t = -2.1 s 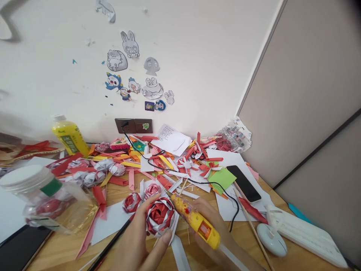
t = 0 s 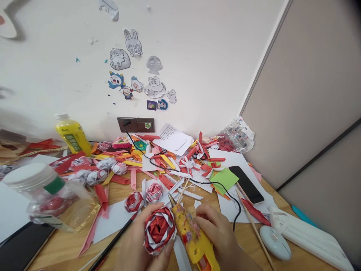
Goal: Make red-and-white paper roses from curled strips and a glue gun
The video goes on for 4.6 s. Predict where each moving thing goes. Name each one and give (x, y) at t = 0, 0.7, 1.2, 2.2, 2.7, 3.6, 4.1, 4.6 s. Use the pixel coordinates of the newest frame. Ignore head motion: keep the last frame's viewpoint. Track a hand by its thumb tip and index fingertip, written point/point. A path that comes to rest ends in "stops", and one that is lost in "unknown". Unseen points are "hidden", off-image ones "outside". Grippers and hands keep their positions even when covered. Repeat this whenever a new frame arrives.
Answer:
yellow hot glue gun: (192, 236) (199, 234) (201, 239) (200, 232) (195, 230) (197, 232) (199, 236) (200, 237)
large red-and-white paper rose: (160, 230) (161, 234) (162, 238) (163, 230) (164, 230) (167, 230) (168, 236) (169, 241)
right hand: (193, 238)/(188, 227) (197, 229)/(191, 226) (196, 237)/(190, 233) (198, 228)/(192, 222) (196, 227)/(190, 223) (202, 238)/(191, 227) (200, 232)/(193, 225) (199, 234)/(193, 227)

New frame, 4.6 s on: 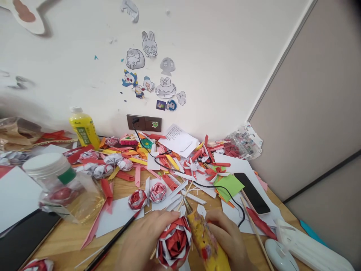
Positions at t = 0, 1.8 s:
yellow hot glue gun: (205, 242) (195, 216)
large red-and-white paper rose: (174, 242) (182, 222)
left hand: (173, 242)/(180, 217) (185, 241)/(183, 202)
right hand: (204, 239)/(198, 231) (196, 240)/(190, 207)

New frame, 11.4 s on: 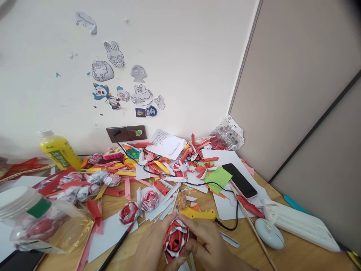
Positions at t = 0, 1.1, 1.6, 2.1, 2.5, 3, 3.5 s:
right hand: (189, 252)/(175, 215) (185, 235)/(186, 235) (187, 238)/(188, 234) (188, 233)/(189, 236) (189, 231)/(188, 234) (190, 224)/(189, 234) (187, 224)/(186, 229)

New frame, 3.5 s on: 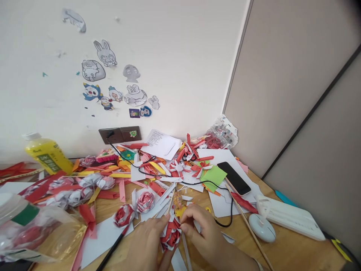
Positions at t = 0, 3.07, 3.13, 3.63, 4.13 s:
left hand: (173, 241)/(169, 219) (170, 238)/(166, 218) (169, 238)/(167, 218) (171, 238)/(169, 220) (168, 234)/(162, 215)
right hand: (181, 224)/(182, 228) (182, 219)/(177, 221) (182, 219)/(178, 221) (183, 218)/(180, 225) (185, 222)/(175, 217)

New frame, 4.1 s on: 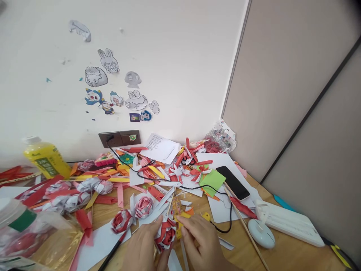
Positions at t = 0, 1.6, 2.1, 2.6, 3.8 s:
right hand: (184, 228)/(174, 223) (183, 224)/(179, 228) (185, 226)/(178, 228) (185, 222)/(180, 228) (182, 223)/(180, 234)

